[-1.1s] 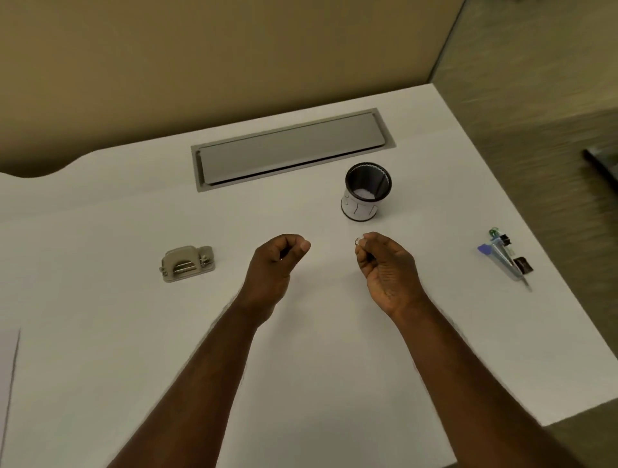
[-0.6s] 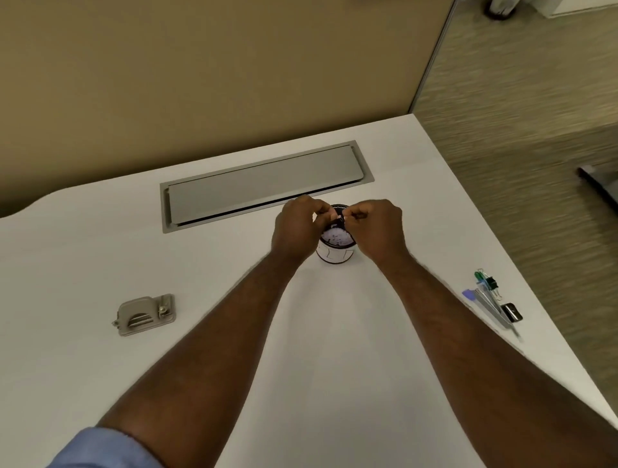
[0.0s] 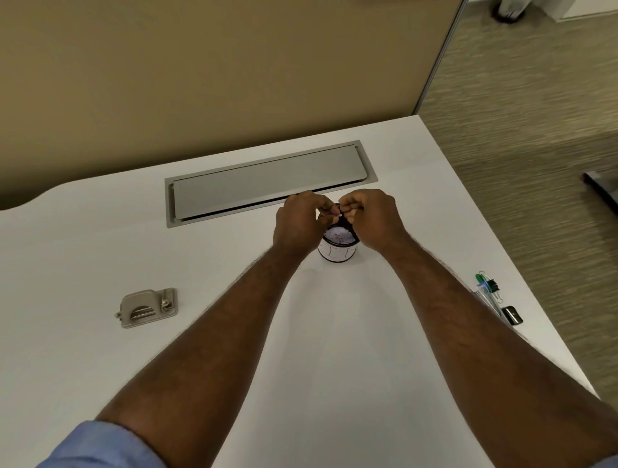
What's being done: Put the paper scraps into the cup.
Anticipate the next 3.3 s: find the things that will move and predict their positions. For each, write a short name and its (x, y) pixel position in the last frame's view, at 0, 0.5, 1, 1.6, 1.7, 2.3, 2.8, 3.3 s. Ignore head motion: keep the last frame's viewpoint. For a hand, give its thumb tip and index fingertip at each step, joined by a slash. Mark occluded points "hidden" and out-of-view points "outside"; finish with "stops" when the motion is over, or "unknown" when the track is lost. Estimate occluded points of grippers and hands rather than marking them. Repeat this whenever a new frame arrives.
tiny paper scrap: hidden hidden hidden (169, 434) (169, 434) (162, 439) (182, 434) (250, 393)
left hand: (334, 216)/(338, 213) (328, 212)/(335, 208) (270, 252)/(280, 245) (113, 453)/(106, 424) outside/(99, 435) outside/(91, 438) outside/(113, 443) (172, 449)/(155, 400)
right hand: (349, 214)/(343, 206) (353, 215)/(347, 212) (338, 233)/(331, 219) (193, 417)/(193, 402) (179, 438)/(182, 417) (165, 441)/(164, 441) (190, 434)/(176, 438) (254, 397)/(251, 400)

